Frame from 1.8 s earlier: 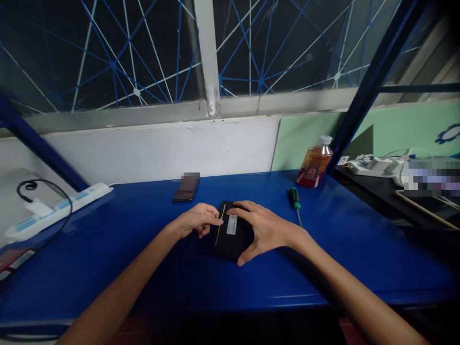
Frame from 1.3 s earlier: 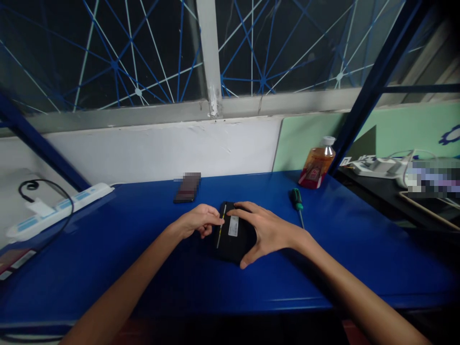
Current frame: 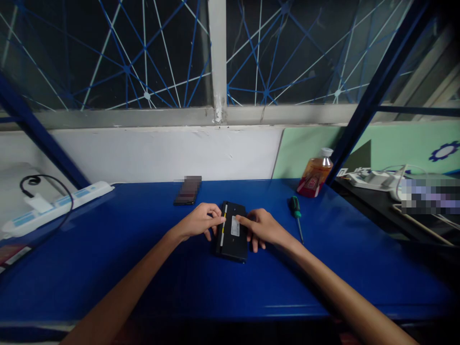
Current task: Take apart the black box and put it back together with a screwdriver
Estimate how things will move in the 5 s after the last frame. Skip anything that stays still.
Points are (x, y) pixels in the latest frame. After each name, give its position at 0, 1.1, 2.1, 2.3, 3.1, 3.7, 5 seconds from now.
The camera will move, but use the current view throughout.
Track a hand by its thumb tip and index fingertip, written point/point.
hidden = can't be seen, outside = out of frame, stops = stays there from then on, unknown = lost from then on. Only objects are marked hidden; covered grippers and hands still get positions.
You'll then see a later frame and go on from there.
black box with white label: (233, 231) (230, 216) (228, 219) (224, 218) (226, 215) (229, 209) (219, 224)
green and black screwdriver: (298, 215) (298, 215) (298, 215) (298, 215) (298, 215) (298, 215) (286, 209)
left hand: (228, 219)/(222, 220) (222, 208)/(219, 209) (221, 210)/(221, 206) (219, 207)/(218, 203) (218, 207)/(216, 202) (226, 220)/(227, 200) (224, 241)/(226, 216)
right hand: (236, 216)/(244, 230) (239, 207)/(244, 218) (237, 214)/(244, 227) (235, 215)/(241, 229) (237, 209)/(243, 214) (228, 218)/(233, 219) (286, 193)/(291, 195)

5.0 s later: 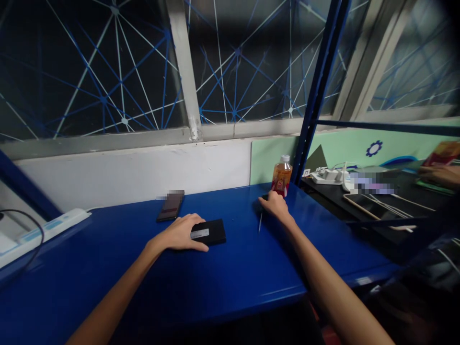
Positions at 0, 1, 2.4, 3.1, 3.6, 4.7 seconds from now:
green and black screwdriver: (262, 212) (251, 195) (241, 198) stops
left hand: (205, 249)/(207, 225) (226, 239)/(224, 217) (225, 224)/(225, 223) (226, 224)/(226, 220) (225, 223)/(224, 224) (225, 220)/(226, 222)
right hand: (260, 197)/(265, 198) (252, 185)/(253, 188) (246, 185)/(246, 190) (244, 186)/(244, 190) (245, 185)/(245, 190) (245, 186)/(243, 186)

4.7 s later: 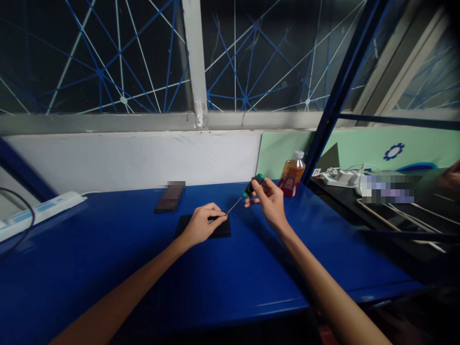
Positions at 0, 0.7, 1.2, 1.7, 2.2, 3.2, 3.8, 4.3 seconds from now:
black box with white label: (205, 226) (204, 226) (204, 226) (208, 216) (210, 216) (208, 224) stops
green and black screwdriver: (246, 195) (254, 192) (256, 192) (254, 190) (256, 189) (258, 196) stops
left hand: (228, 217)/(229, 219) (233, 235)/(233, 208) (232, 238)/(234, 207) (231, 225)/(230, 194) (232, 226)/(231, 196) (231, 237)/(234, 201) (230, 233)/(231, 196) (229, 234)/(230, 195)
right hand: (254, 182)/(251, 182) (263, 178)/(265, 184) (264, 179)/(266, 184) (266, 177)/(268, 182) (267, 178)/(270, 183) (268, 181)/(271, 175) (267, 184)/(272, 174) (263, 186)/(273, 174)

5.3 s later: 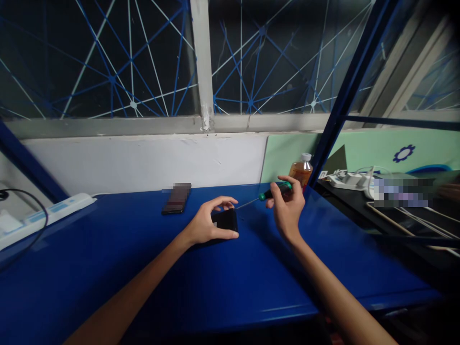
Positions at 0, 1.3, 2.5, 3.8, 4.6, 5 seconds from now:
black box with white label: (216, 224) (212, 222) (208, 229) stops
green and black screwdriver: (263, 196) (256, 199) (257, 212) stops
left hand: (238, 236)/(238, 204) (233, 233)/(234, 206) (236, 244)/(237, 212) (241, 247)/(241, 211) stops
right hand: (273, 185)/(278, 178) (263, 186)/(264, 194) (263, 205)/(272, 213) (263, 205)/(268, 209) (261, 209)/(265, 204) (261, 208)/(264, 202)

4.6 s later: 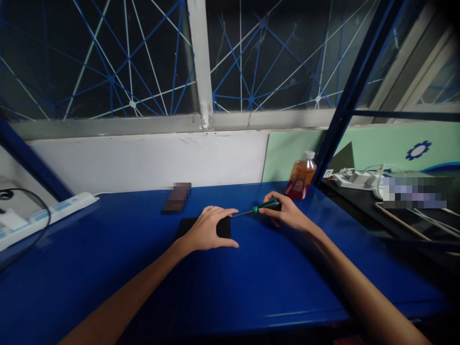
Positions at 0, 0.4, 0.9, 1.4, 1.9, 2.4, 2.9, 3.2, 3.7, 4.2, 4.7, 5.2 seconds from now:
black box with white label: (205, 230) (205, 230) (204, 230) (204, 230) (205, 231) (205, 232) (205, 231) (205, 231) (205, 231) (205, 231) (207, 223) (206, 219)
left hand: (239, 249)/(239, 213) (239, 248)/(239, 213) (240, 240)/(235, 209) (240, 237)/(233, 213) (233, 222)/(232, 217) (232, 225)/(234, 220) (232, 222)/(235, 224) (231, 222)/(235, 224) (230, 223)/(235, 223) (235, 245)/(236, 213) (230, 232)/(233, 207) (228, 226)/(230, 205)
right hand: (260, 209)/(265, 205) (261, 208)/(264, 203) (265, 198)/(270, 206) (269, 196)/(274, 206) (268, 195)/(274, 205) (264, 197)/(272, 207) (263, 198)/(270, 207) (264, 197)/(270, 207) (262, 199)/(267, 207) (264, 196)/(271, 205) stops

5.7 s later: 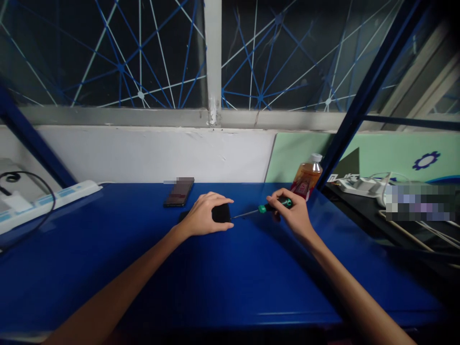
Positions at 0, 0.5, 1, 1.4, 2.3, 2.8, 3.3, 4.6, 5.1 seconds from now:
right hand: (268, 197)/(274, 203) (271, 199)/(273, 195) (270, 197)/(271, 196) (270, 198)/(273, 195) (272, 197)/(273, 196) (272, 194)/(277, 199) (272, 196)/(275, 200) (276, 196)/(275, 190) (276, 194)/(273, 193)

